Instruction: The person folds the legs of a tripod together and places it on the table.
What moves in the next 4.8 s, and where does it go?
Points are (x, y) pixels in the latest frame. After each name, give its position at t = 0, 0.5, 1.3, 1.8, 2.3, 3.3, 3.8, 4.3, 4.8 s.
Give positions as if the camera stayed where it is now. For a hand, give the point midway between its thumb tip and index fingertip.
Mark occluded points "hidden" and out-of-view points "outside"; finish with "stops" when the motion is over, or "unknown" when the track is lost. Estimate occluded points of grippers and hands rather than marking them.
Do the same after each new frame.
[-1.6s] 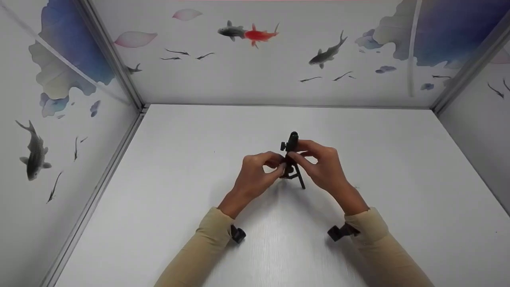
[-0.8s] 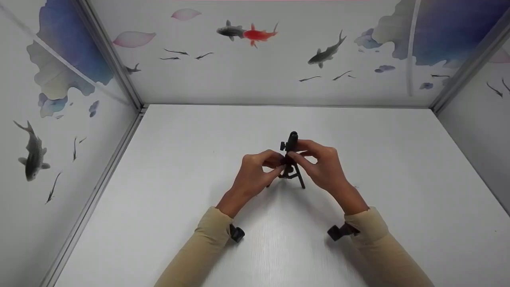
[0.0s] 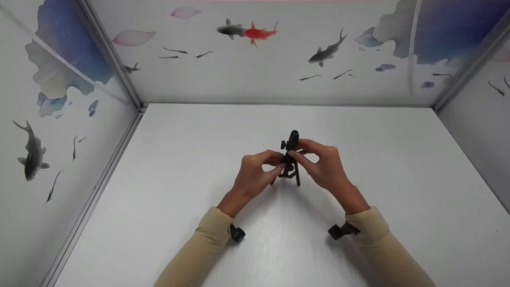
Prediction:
left hand: (289, 163) (289, 163) (286, 163) (282, 171) (283, 174) stops
right hand: (294, 150) (293, 150) (297, 154) (301, 164) (297, 173) stops

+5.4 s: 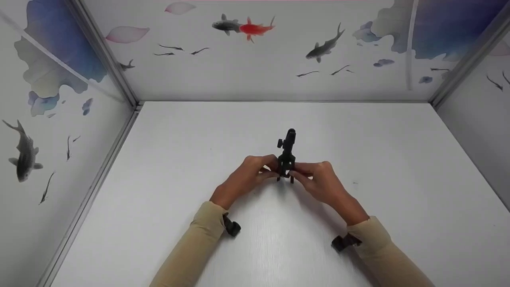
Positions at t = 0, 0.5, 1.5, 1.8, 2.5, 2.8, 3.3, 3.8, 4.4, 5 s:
right hand: (291, 171) (295, 175) (292, 179) (293, 179) (293, 180) (292, 181) (290, 181) (302, 174) (297, 172) (295, 173)

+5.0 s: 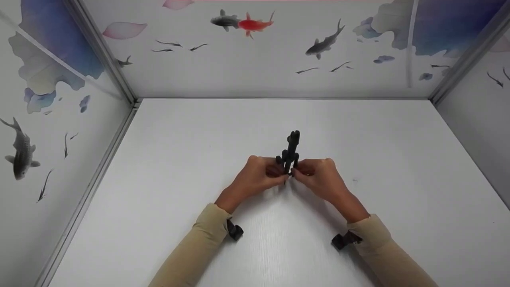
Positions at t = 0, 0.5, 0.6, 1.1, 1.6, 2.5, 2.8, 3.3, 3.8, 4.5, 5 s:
black mini tripod: (290, 155) (291, 155) (291, 156) (291, 156) (292, 156) (291, 156) (292, 156) (292, 157) (290, 157) (284, 154) (279, 155)
left hand: (291, 175) (291, 175) (291, 175) (290, 175) (291, 174) (284, 164) (289, 151) (298, 143) (295, 141) (278, 139) (263, 144)
right hand: (295, 170) (295, 170) (296, 171) (295, 170) (293, 171) (295, 173) (295, 175) (294, 176) (295, 176) (304, 171) (309, 166)

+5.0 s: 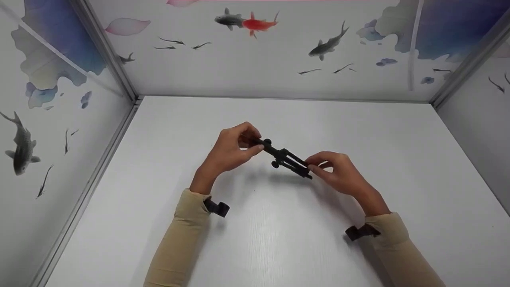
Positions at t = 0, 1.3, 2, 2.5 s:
black mini tripod: (280, 155) (281, 169) stops
left hand: (266, 144) (261, 167) stops

